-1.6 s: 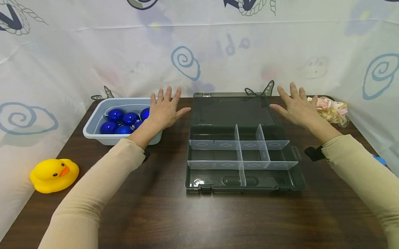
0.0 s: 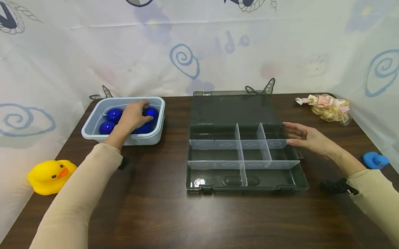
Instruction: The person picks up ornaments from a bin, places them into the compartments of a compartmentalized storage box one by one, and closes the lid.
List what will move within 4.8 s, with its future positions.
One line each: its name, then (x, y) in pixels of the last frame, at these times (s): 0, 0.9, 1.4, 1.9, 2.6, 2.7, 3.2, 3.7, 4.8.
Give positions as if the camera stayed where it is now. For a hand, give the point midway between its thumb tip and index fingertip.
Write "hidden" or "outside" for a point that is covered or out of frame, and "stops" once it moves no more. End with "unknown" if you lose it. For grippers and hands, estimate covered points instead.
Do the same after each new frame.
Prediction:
blue ball ornament: (150, 114) (153, 97) (234, 106) (273, 124) (272, 134) stops
blue ball ornament: (145, 127) (145, 127) (145, 127) (145, 127) (145, 127) (145, 127) (145, 127) (145, 127) (148, 102)
left hand: (147, 111) (149, 95) (227, 102) (267, 122) (267, 128) (264, 126) (168, 102) (145, 115) (144, 99)

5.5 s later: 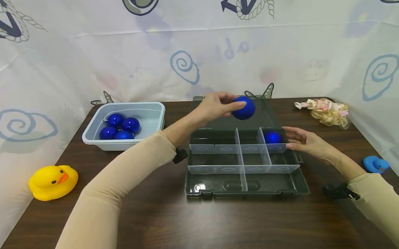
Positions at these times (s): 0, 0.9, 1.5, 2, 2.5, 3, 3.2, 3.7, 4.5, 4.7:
blue ball ornament: (244, 108) (251, 135) (248, 139) stops
blue ball ornament: (131, 126) (131, 126) (131, 126) (131, 126) (133, 126) (135, 126) (135, 120) (169, 102) (213, 131) (216, 136)
left hand: (235, 103) (244, 131) (192, 115) (122, 116) (127, 119) (130, 120) (131, 115) (162, 98) (209, 129) (210, 134)

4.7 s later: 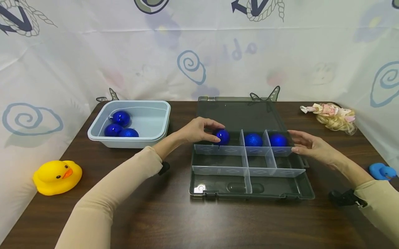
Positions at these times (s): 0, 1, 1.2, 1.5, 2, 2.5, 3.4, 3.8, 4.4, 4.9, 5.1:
blue ball ornament: (128, 133) (128, 133) (128, 133) (128, 133) (128, 133) (134, 134) (195, 105) (260, 122) (293, 149) (287, 156) (286, 159)
left hand: (216, 134) (160, 117) (138, 118) (130, 121) (131, 128) (131, 131) (187, 99) (254, 113) (291, 144) (286, 151) (284, 152)

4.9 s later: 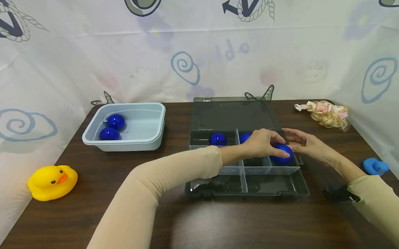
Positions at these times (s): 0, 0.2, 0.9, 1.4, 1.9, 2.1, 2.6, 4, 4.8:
blue ball ornament: (116, 122) (116, 122) (116, 122) (116, 122) (116, 122) (116, 122) (123, 122) (140, 109) (252, 123)
left hand: (280, 149) (278, 150) (215, 119) (127, 105) (114, 108) (114, 110) (118, 115) (135, 105) (240, 118)

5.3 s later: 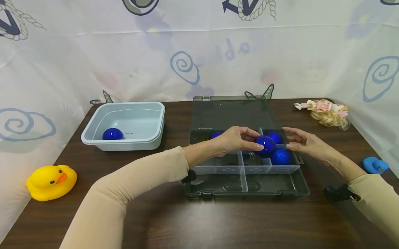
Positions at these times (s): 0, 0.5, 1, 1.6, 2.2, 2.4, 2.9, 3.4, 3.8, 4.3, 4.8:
blue ball ornament: (265, 147) (260, 154) (253, 158) stops
blue ball ornament: (113, 135) (113, 135) (113, 135) (113, 135) (113, 135) (113, 135) (117, 133) (144, 116) (196, 136) (212, 153) (212, 158)
left hand: (255, 143) (253, 151) (242, 147) (130, 119) (114, 122) (115, 125) (116, 127) (138, 109) (191, 128) (208, 149) (207, 154)

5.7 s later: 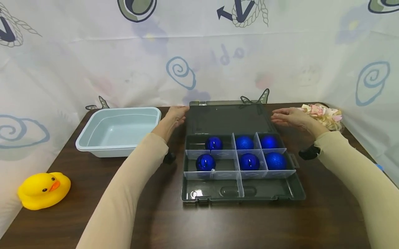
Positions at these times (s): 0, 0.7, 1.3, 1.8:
gray compartment box with hinged lid: (238, 158) (238, 155) (237, 146) (235, 134)
left hand: (185, 107) (186, 105) (182, 94) (180, 94)
right hand: (268, 114) (267, 108) (274, 97) (279, 96)

